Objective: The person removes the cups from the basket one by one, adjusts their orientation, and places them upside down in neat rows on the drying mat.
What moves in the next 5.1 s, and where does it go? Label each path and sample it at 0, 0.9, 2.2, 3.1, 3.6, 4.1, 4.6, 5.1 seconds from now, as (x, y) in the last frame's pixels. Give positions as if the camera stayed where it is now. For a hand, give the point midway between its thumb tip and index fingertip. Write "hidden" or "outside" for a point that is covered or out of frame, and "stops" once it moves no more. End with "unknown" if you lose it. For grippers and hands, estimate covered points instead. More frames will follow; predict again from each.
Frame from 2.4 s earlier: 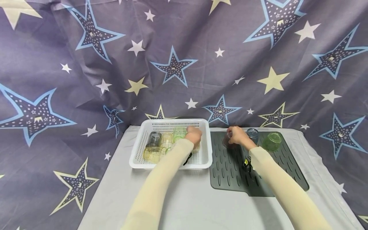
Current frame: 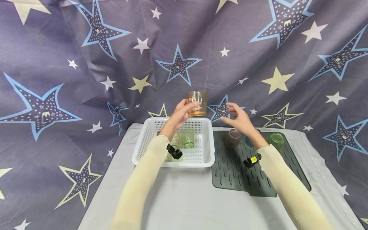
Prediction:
amber glass cup: (197, 103) (205, 102) (213, 105) (226, 127) (231, 133) (233, 140) (234, 144) (234, 146)
left hand: (190, 102) (200, 101) (195, 109) (185, 118) (181, 128) (177, 141) (178, 149) (177, 150)
right hand: (219, 111) (205, 106) (212, 105) (222, 124) (226, 130) (228, 136) (228, 139) (228, 143)

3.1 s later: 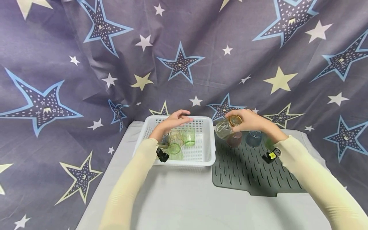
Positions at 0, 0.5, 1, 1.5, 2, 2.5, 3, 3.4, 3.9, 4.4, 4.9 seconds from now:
amber glass cup: (228, 127) (233, 133) (234, 139) (235, 143) (235, 146) (235, 148) (236, 150) stops
green glass cup: (175, 151) (175, 151) (175, 151) (175, 151) (175, 151) (175, 151) (179, 152) (180, 152) (181, 151) (180, 149) (178, 140)
left hand: (186, 117) (182, 126) (178, 140) (179, 147) (178, 148) (176, 151) (177, 154) (176, 155) (176, 153) (180, 143) (181, 135)
right hand: (224, 123) (228, 129) (229, 135) (229, 139) (229, 142) (229, 143) (230, 145) stops

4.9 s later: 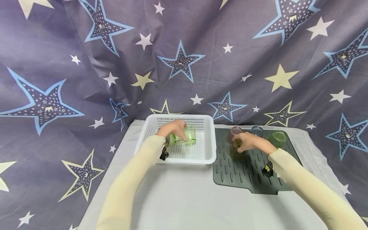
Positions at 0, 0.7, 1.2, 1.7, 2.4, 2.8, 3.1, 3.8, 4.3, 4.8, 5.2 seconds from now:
green glass cup: (178, 138) (192, 112) (192, 106) (194, 106) (203, 105) (206, 104) (209, 104) (212, 106) (223, 107) (246, 111) (254, 122)
left hand: (182, 134) (185, 107) (184, 102) (186, 103) (195, 103) (198, 102) (199, 102) (194, 104) (188, 108) (185, 117) (186, 124)
right hand: (229, 145) (229, 145) (229, 145) (225, 128) (204, 104) (203, 102) (205, 104) (206, 107) (218, 109) (242, 113) (247, 123)

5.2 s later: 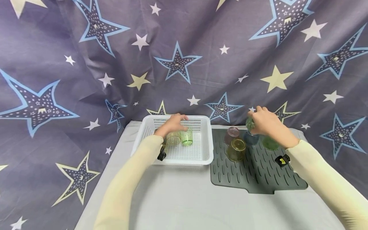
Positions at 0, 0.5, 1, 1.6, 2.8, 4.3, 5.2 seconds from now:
green glass cup: (251, 123) (254, 132) (253, 138) (252, 143) (250, 145) stops
green glass cup: (187, 137) (187, 137) (187, 137) (187, 137) (189, 137) (194, 135) (192, 123)
left hand: (183, 125) (186, 133) (184, 136) (186, 135) (185, 136) (189, 135) (188, 122)
right hand: (244, 123) (247, 130) (246, 137) (245, 142) (245, 147) stops

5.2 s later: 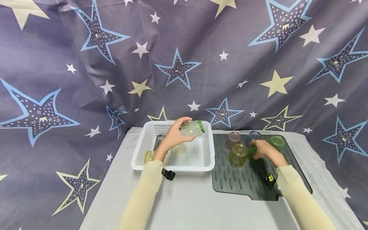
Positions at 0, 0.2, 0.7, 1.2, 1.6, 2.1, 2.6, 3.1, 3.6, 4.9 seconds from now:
green glass cup: (193, 128) (194, 130) (196, 132) (198, 133) (200, 135) (203, 136) (206, 136) (207, 136) (207, 135) (236, 120)
left hand: (189, 128) (189, 129) (189, 131) (190, 132) (192, 133) (196, 132) (198, 131) (199, 131) (199, 129) (176, 130)
right hand: (247, 151) (247, 151) (246, 149) (240, 133) (227, 121) (207, 129) (203, 133) (203, 134) (203, 133) (233, 120)

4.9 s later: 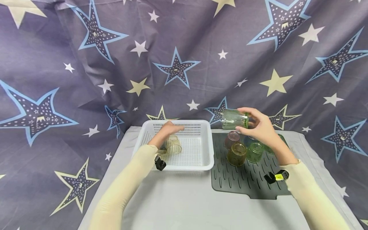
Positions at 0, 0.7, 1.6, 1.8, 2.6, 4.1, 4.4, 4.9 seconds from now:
green glass cup: (235, 119) (267, 123) (274, 143) (272, 146) (271, 147) stops
pale yellow glass cup: (174, 146) (174, 146) (174, 146) (174, 146) hidden (180, 144) (182, 142) (190, 138)
left hand: (175, 129) (174, 133) (174, 136) (174, 139) unknown
right hand: (232, 119) (260, 122) (269, 142) (267, 144) (266, 147) (262, 148) stops

